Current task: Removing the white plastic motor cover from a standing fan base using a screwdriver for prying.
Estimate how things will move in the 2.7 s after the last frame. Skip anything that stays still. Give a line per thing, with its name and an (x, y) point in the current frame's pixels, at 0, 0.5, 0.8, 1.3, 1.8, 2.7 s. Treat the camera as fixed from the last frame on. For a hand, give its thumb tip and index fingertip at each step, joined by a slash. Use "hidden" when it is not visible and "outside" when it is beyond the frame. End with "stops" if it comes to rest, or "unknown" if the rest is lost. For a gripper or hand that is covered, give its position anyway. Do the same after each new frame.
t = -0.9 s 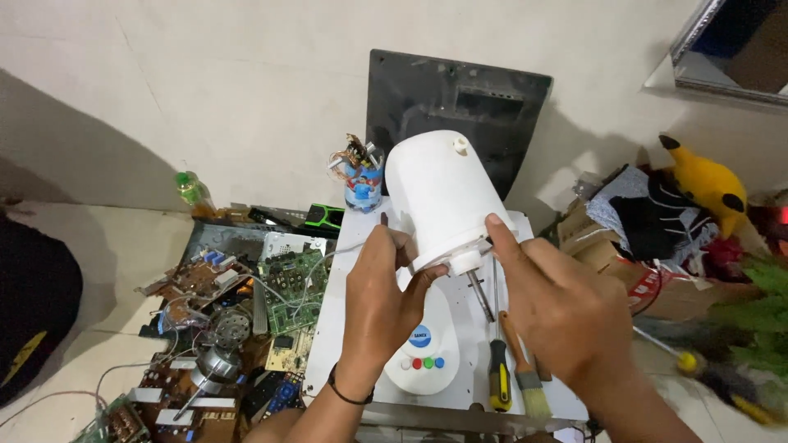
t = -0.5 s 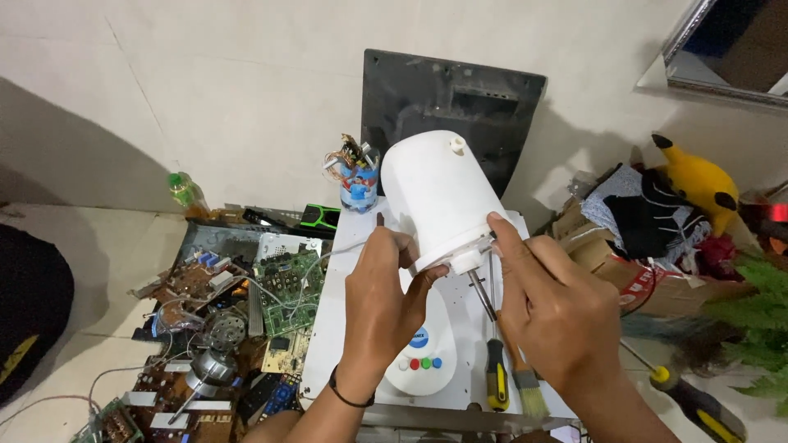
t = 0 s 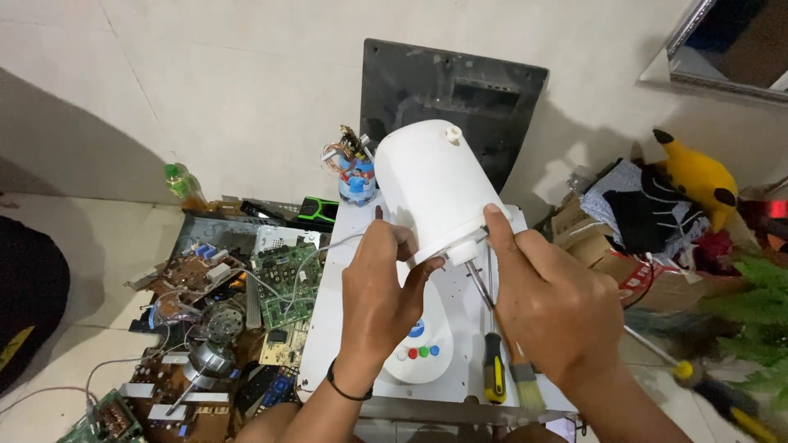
white fan motor housing: (436, 192) (439, 190) (442, 193) (449, 192) (474, 185) (455, 190)
long screwdriver with black and yellow handle: (694, 378) (678, 328) stops
left hand: (440, 259)/(414, 248) (433, 251)/(406, 236) (434, 254)/(408, 239) (486, 284)/(428, 219) (510, 287)/(444, 203) (484, 245)/(432, 206)
right hand: (522, 241)/(501, 204) (475, 245)/(489, 201) (467, 249)/(482, 205) (469, 243)/(488, 207) (471, 234)/(491, 212) (517, 236)/(505, 176)

